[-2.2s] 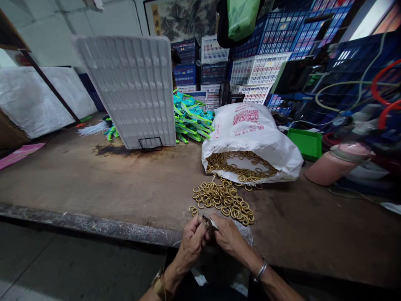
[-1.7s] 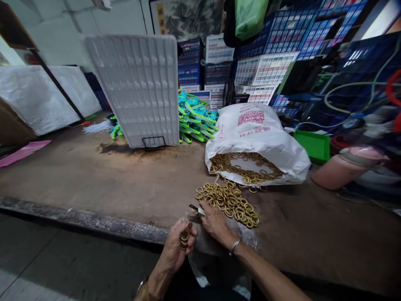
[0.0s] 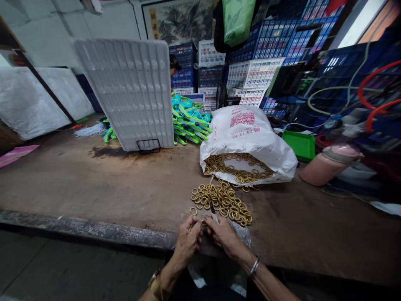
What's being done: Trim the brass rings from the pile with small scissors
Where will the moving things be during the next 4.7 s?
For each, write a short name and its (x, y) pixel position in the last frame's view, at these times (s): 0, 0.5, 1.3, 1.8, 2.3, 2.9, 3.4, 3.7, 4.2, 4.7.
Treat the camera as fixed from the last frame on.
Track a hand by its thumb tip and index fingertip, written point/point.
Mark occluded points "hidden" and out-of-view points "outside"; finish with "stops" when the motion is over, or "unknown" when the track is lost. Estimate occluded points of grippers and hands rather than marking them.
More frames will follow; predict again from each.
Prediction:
small scissors: (214, 213) (214, 217) (207, 217) (191, 209) (200, 214) (211, 217) (211, 218) (214, 216) (204, 225) (191, 203)
bunch of brass rings: hidden hidden hidden (179, 238) (187, 235) hidden hidden hidden hidden (183, 239)
brass ring: (194, 212) (194, 212) (194, 212) (195, 214) (196, 217) (203, 223) (202, 225) (203, 224) (199, 228) (186, 227)
left hand: (204, 221)/(203, 228) (202, 222)/(204, 231) (197, 226)/(200, 231) (181, 220)/(185, 222) (189, 217)/(190, 222) (202, 223)/(201, 232) (202, 223)/(202, 231) (198, 222)/(200, 230) (197, 224)/(197, 235) (185, 220)/(187, 227)
right hand: (205, 216)/(209, 225) (207, 218)/(207, 225) (216, 224)/(211, 221) (198, 213)/(195, 209) (206, 220)/(200, 217) (206, 217)/(207, 226) (205, 218)/(207, 227) (207, 216)/(207, 226) (212, 233)/(204, 230) (201, 209)/(195, 200)

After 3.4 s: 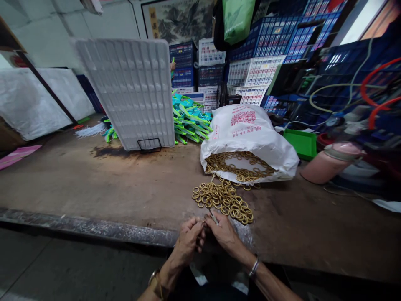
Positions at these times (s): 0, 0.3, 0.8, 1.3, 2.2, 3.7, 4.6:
small scissors: (212, 216) (215, 215) (206, 223) (192, 202) (193, 202) (209, 214) (207, 213)
brass ring: (204, 223) (205, 222) (201, 225) (189, 225) hidden hidden hidden
left hand: (203, 221)/(204, 229) (199, 220)/(201, 228) (199, 222)/(199, 232) (187, 218)/(189, 225) (185, 215)/(186, 214) (195, 219)/(197, 228) (193, 223)/(196, 229)
right hand: (207, 216)/(209, 225) (208, 215)/(209, 224) (213, 231)/(206, 228) (202, 207)/(196, 199) (201, 207)/(197, 204) (201, 217)/(201, 221) (216, 221)/(210, 217)

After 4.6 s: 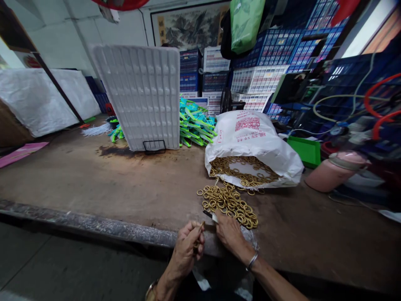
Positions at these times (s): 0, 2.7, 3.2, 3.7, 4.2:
small scissors: (211, 216) (236, 233) (246, 240) (248, 244) (239, 250)
left hand: (200, 224)/(202, 231) (256, 259)/(259, 262) (230, 244)/(228, 252) (239, 250)/(237, 260) (239, 244)/(235, 253)
right hand: (220, 224)/(215, 220) (231, 245)/(233, 250) (234, 243)/(235, 253) (238, 245)/(238, 252) (242, 256)/(235, 256)

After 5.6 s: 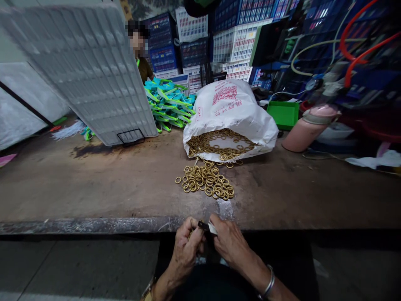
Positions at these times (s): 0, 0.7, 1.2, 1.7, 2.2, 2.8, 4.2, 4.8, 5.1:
small scissors: (209, 227) (218, 194) (225, 194) (229, 196) (221, 200) (215, 202) (219, 202) (213, 211) (217, 202)
brass ring: hidden hidden hidden (214, 198) (209, 198) (206, 203) (210, 209) (205, 209) (211, 216)
left hand: (202, 228)/(201, 240) (198, 232)/(197, 240) (207, 233)/(207, 238) (214, 245)/(214, 251) (205, 198)/(210, 201) (205, 199)/(206, 203) (211, 209)/(212, 215) (207, 209)/(206, 216) (210, 217)/(210, 224)
right hand: (220, 232)/(212, 227) (224, 198)/(221, 191) (226, 197)/(221, 193) (220, 193)/(220, 199) (212, 199)/(215, 205) (214, 204)/(213, 208) (210, 202)/(215, 212) (220, 219)/(212, 218) (227, 212)/(219, 208)

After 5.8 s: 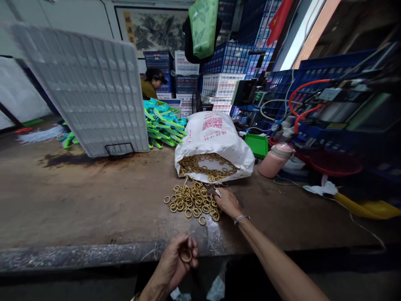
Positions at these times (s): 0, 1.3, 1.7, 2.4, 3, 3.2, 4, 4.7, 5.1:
small scissors: (217, 191) (203, 228) (204, 226) (196, 236) (203, 220) (203, 221) (199, 227) (205, 231) (196, 236)
brass ring: (186, 254) hidden hidden hidden (178, 257) (177, 256) hidden hidden hidden
brass ring: hidden (192, 233) (192, 233) (191, 238) (184, 240) (181, 246) hidden hidden hidden
left hand: (187, 235)/(190, 247) (190, 233)/(192, 243) (188, 232)/(189, 241) (190, 236)/(188, 247) (184, 235)/(187, 233) (182, 230)/(183, 239) (187, 235)/(187, 248) stops
right hand: (217, 195)/(216, 196) (194, 227)/(197, 235) (196, 227)/(198, 236) (203, 245)/(196, 241) (205, 222)/(205, 219) (205, 223)/(205, 223) (191, 230)/(194, 236) (199, 230)/(201, 239) (204, 243)/(198, 240)

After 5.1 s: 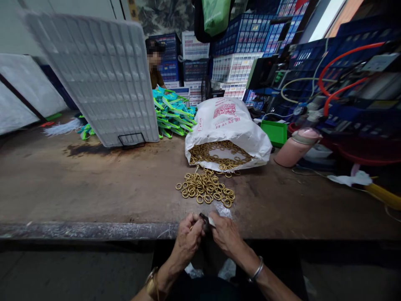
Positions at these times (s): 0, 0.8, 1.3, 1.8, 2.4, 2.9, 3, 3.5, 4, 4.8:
small scissors: (208, 220) (212, 198) (215, 204) (215, 203) (219, 200) (219, 199) (220, 198) (211, 208) (213, 200) (211, 203)
brass ring: hidden (188, 236) hidden hidden hidden hidden hidden hidden (191, 222) hidden
brass ring: (203, 221) (191, 226) hidden hidden hidden hidden hidden hidden hidden hidden
brass ring: hidden hidden (205, 211) (206, 208) (208, 204) (209, 205) (209, 205) (206, 205) (198, 204) hidden
left hand: (205, 220)/(202, 229) (191, 214)/(192, 221) (207, 215)/(211, 215) (207, 204)/(205, 213) (208, 204)/(207, 214) (207, 204)/(207, 211) (206, 203)/(206, 209) (206, 203)/(203, 210) (196, 200)/(198, 209) (198, 202)/(199, 206)
right hand: (216, 226)/(210, 224) (214, 201)/(212, 201) (207, 213)/(210, 215) (206, 205)/(209, 216) (209, 203)/(212, 211) (211, 201)/(212, 211) (211, 201)/(212, 211) (218, 218)/(211, 216) (218, 205)/(213, 203) (209, 205)/(209, 207)

